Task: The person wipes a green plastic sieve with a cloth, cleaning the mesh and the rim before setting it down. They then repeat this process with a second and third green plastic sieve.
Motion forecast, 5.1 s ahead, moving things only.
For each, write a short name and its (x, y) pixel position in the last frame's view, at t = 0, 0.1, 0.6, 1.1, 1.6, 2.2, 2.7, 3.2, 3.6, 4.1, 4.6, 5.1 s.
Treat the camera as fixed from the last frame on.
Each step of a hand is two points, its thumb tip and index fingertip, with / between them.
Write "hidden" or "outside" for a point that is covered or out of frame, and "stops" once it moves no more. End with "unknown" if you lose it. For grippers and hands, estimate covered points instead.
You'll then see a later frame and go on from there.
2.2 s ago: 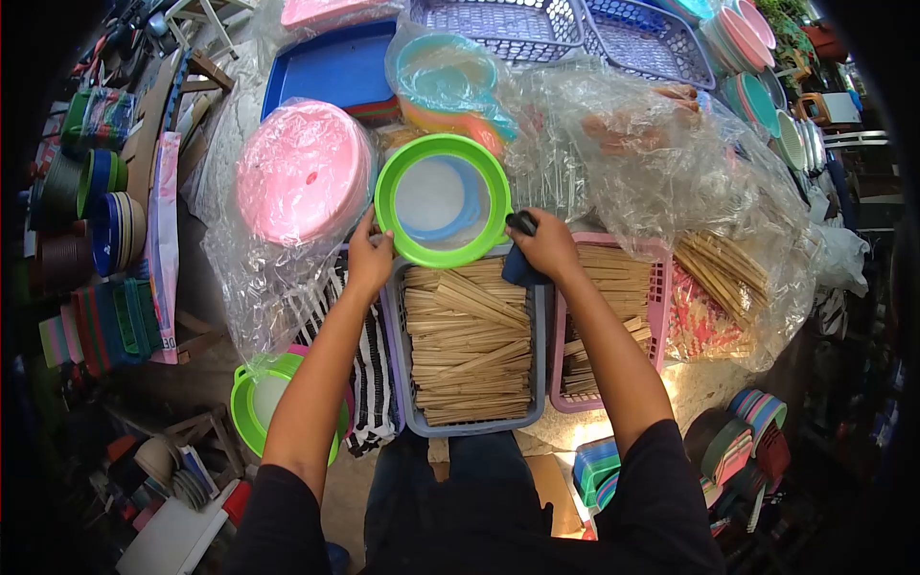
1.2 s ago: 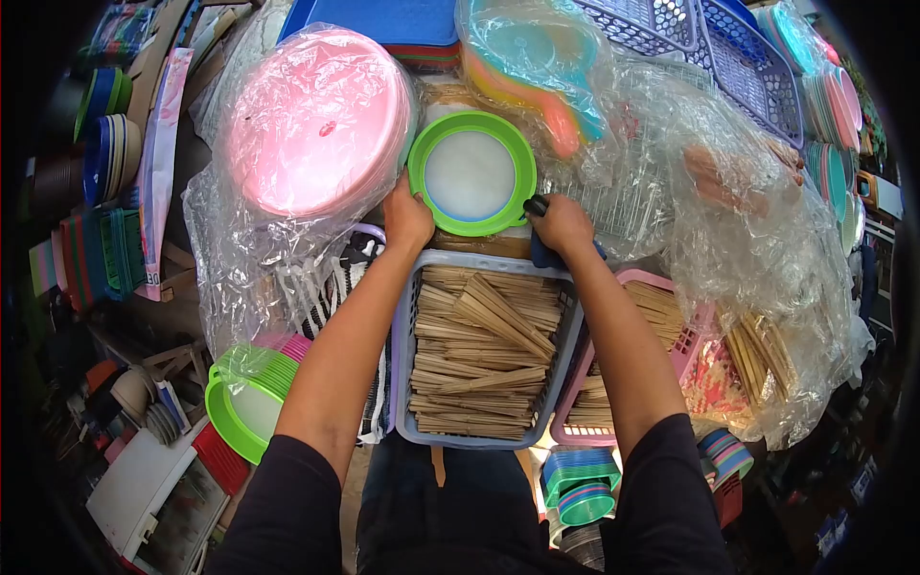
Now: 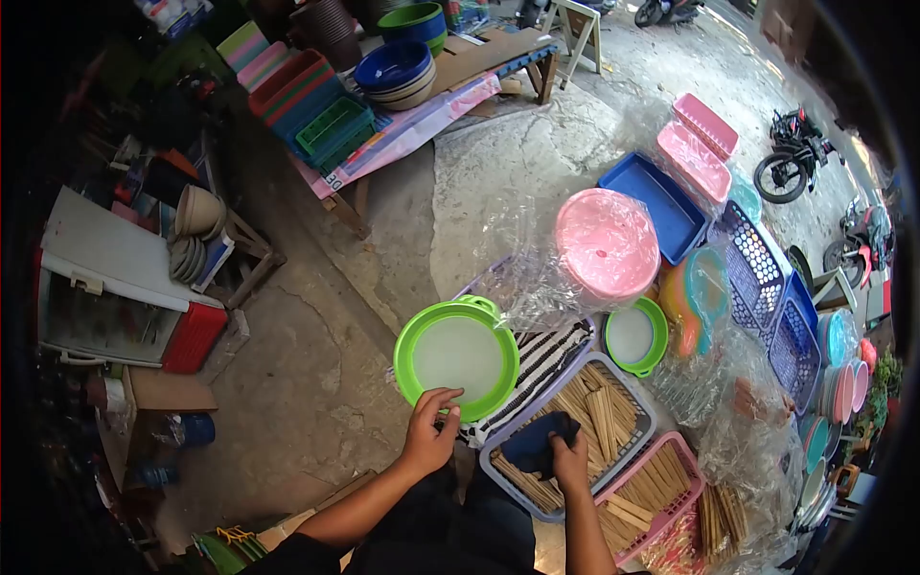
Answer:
green plastic sieve: (456, 359) (456, 359) (455, 359) (452, 362) (457, 361) (422, 361) (251, 376) (199, 391) (196, 389) (205, 390) (249, 414) (246, 412)
dark blue cloth: (535, 443) (520, 443) (517, 395) (514, 395) (516, 392) (482, 412) (245, 366) (245, 335) (241, 411) (288, 397) (222, 414) (308, 403)
left hand: (457, 412)/(459, 394) (415, 409)/(412, 390) (411, 394)/(399, 371) (416, 394)/(401, 386) (421, 392)/(409, 386) (383, 382)/(370, 374) (218, 405)/(218, 379) (177, 421)/(179, 385) (169, 412)/(173, 377) (176, 401)/(181, 367) (215, 425)/(222, 388) (218, 428)/(216, 396)
right hand: (552, 434)/(555, 424) (535, 427)/(537, 416) (516, 367)/(521, 361) (508, 370)/(529, 361) (507, 366)/(534, 357) (472, 385)/(497, 366) (256, 402)/(245, 356) (268, 382)/(230, 338) (267, 466)/(241, 436) (302, 451)/(275, 406) (206, 356)/(208, 374) (324, 437)/(323, 367)

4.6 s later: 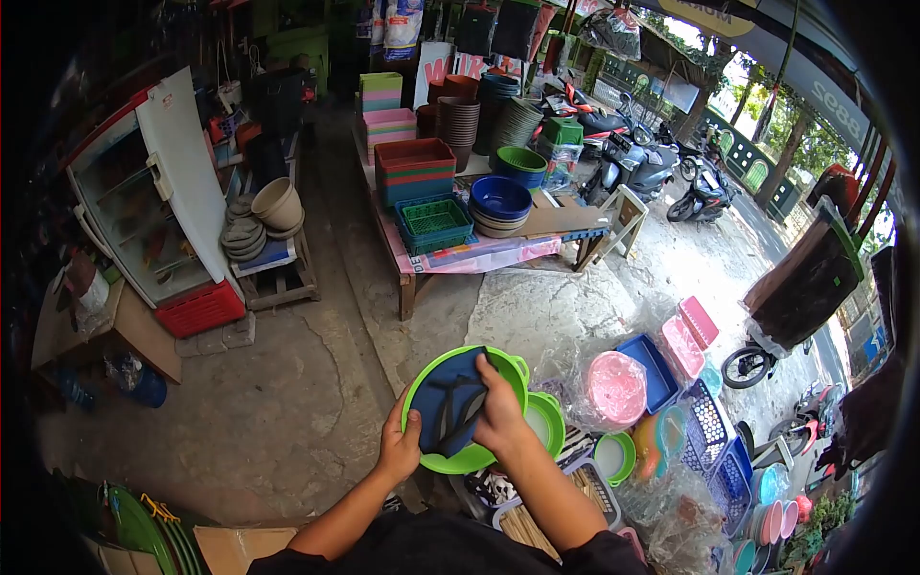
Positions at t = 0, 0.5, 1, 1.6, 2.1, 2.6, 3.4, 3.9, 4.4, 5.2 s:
green plastic sieve: (461, 410) (444, 409) (455, 431) (463, 452) (454, 441) (452, 401) (465, 425) (477, 429) (456, 428) (429, 377)
dark blue cloth: (448, 402) (556, 403) (486, 391) (507, 412) (500, 418) (486, 435) (527, 404) (518, 400) (492, 387) (463, 427)
left hand: (416, 410)/(416, 386) (398, 415)/(391, 389) (413, 450)/(413, 406) (418, 439)/(413, 413) (411, 428)/(423, 388) (422, 429)/(392, 384) (451, 448)/(442, 445) (421, 425)/(457, 440) (417, 403)/(454, 411) (380, 366)/(404, 365)
right hand: (478, 358)/(445, 371) (590, 410)/(563, 388) (490, 410)/(483, 366) (506, 426)/(512, 393) (501, 435)/(496, 399) (477, 439)/(500, 427) (517, 436)/(537, 393) (508, 416)/(514, 387) (474, 434)/(477, 381) (440, 459)/(455, 422)

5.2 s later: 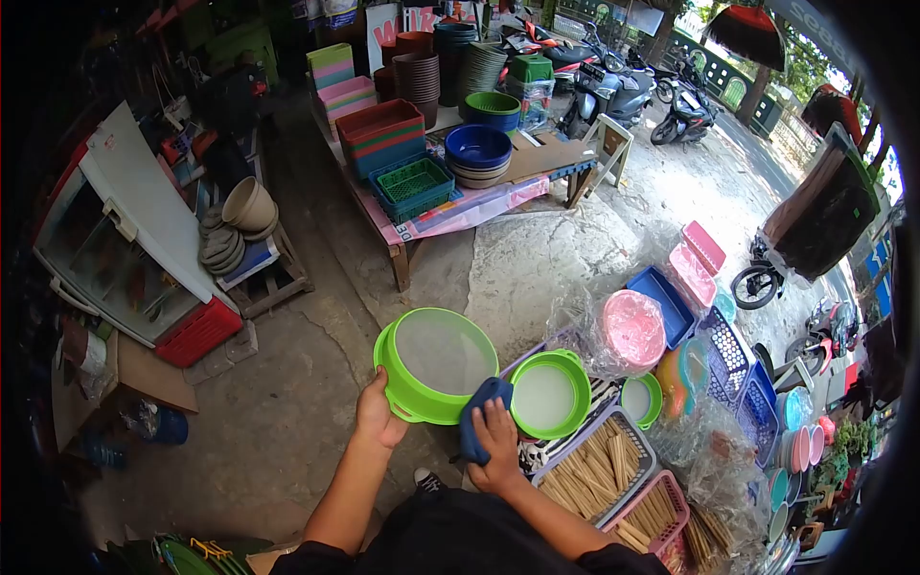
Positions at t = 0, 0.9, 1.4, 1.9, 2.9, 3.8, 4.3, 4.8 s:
green plastic sieve: (437, 365) (521, 408) (556, 429) (574, 405) (583, 437) (539, 407) (509, 433) (569, 453)
dark blue cloth: (484, 414) (521, 402) (619, 400) (635, 437) (650, 425) (566, 479) (528, 491) (601, 504)
left hand: (381, 366)/(407, 357) (460, 393)/(492, 398) (519, 415)/(531, 416) (538, 399)/(559, 396) (563, 427)/(571, 422) (537, 464)/(543, 447) (485, 484)/(501, 464) (535, 440)/(533, 426)
right hand: (466, 452)/(475, 411) (498, 455)/(488, 411) (626, 400)/(609, 398) (609, 466)/(637, 432) (619, 447)/(647, 410) (562, 470)/(582, 450) (540, 474)/(561, 462) (606, 490)/(614, 484)

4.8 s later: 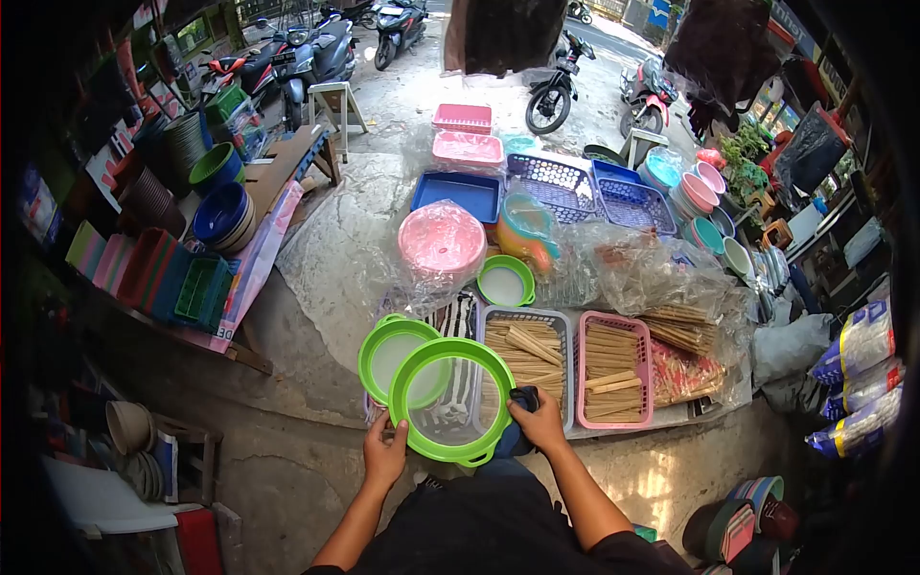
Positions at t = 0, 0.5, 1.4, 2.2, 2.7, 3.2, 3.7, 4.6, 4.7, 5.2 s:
green plastic sieve: (451, 401) (529, 295) (505, 280) stops
dark blue cloth: (519, 417) (580, 304) (549, 285) (545, 287) (552, 285) (536, 318) (481, 374) (459, 382) stops
left hand: (404, 423)/(396, 411) (503, 321)/(485, 298) (494, 296)/(477, 286) (498, 297)/(486, 298) (494, 299)/(480, 295) (502, 331)/(494, 321) (394, 386)/(385, 373) (371, 386)/(357, 382) stops
right hand: (510, 404)/(514, 391) (575, 293)/(575, 284) (537, 275)/(533, 266) (536, 276)/(532, 270) (538, 279)/(534, 270) (531, 313)/(536, 302) (467, 365)/(469, 352) (448, 365)/(456, 360) (447, 365)/(453, 361) (444, 361)/(449, 355)

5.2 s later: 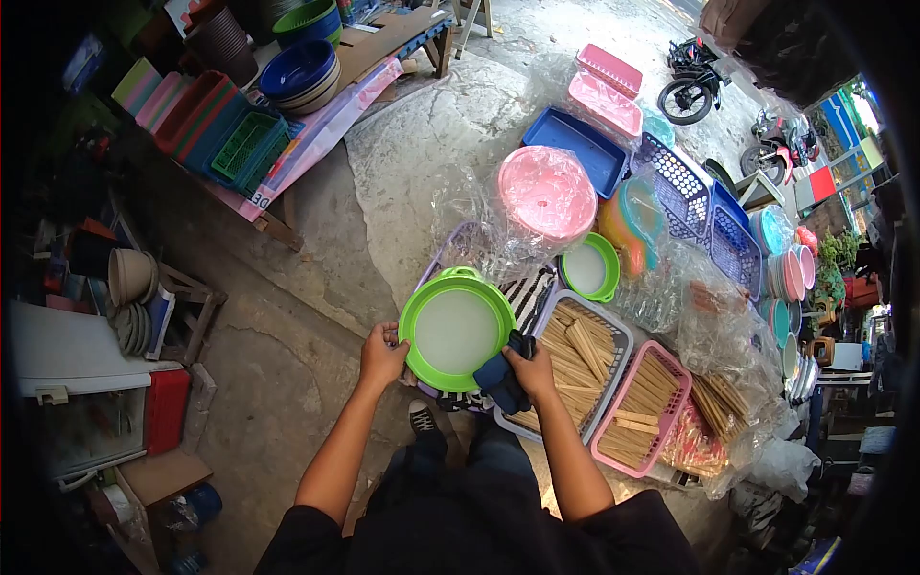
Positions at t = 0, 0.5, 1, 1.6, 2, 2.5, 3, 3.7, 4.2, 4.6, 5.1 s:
green plastic sieve: (457, 332) (457, 335) (448, 361) (425, 427) (391, 419) (408, 418) (390, 440) (405, 441) (406, 451) (390, 414) (433, 453)
dark blue cloth: (503, 375) (505, 384) (504, 416) (477, 439) (425, 441) (398, 447) (441, 387) (371, 479) (423, 413) (519, 466) (411, 437)
left hand: (407, 344)/(394, 329) (407, 342)/(394, 328) (393, 353)/(385, 337) (364, 430)/(363, 397) (328, 436)/(329, 399) (339, 428)/(334, 391) (328, 442)/(332, 399) (331, 447)/(335, 407) (347, 467)/(340, 427) (324, 432)/(313, 401) (364, 459)/(361, 427)
right hand: (504, 350)/(512, 342) (505, 361)/(511, 355) (510, 394)/(509, 387) (475, 454)/(481, 428) (417, 490)/(405, 445) (386, 477)/(357, 435) (445, 429)/(426, 398) (356, 476)/(354, 461) (486, 396)/(445, 374) (571, 481)/(541, 437) (407, 466)/(363, 445)

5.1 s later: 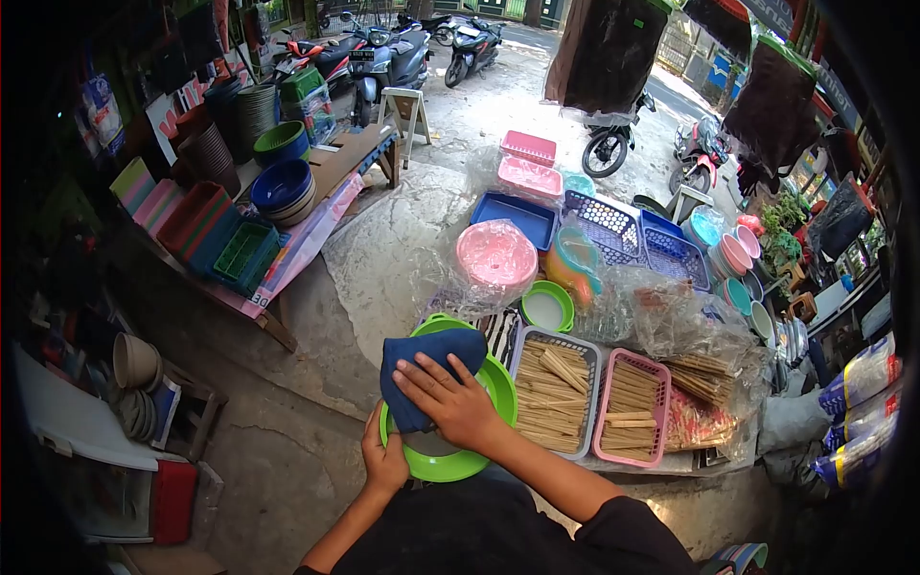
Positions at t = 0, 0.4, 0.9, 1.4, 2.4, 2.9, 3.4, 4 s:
green plastic sieve: (447, 414) (429, 404) (444, 434) (442, 430) (456, 405) (433, 407) (449, 432) (479, 408)
dark blue cloth: (428, 374) (465, 362) (465, 384) (473, 387) (503, 429) (482, 428) (483, 421) (521, 371)
left hand: (394, 429)/(389, 398) (379, 426)/(371, 393) (409, 404)/(393, 377) (409, 398)/(418, 374) (434, 428)/(427, 408) (443, 466)/(447, 462) (430, 420)/(437, 421) (436, 399)/(462, 404)
right hand: (429, 410)/(397, 380) (470, 399)/(479, 345) (482, 404)/(468, 360) (482, 412)/(480, 364) (496, 420)/(505, 404) (475, 421)/(484, 415) (486, 450)/(488, 401) (514, 381)/(507, 357)

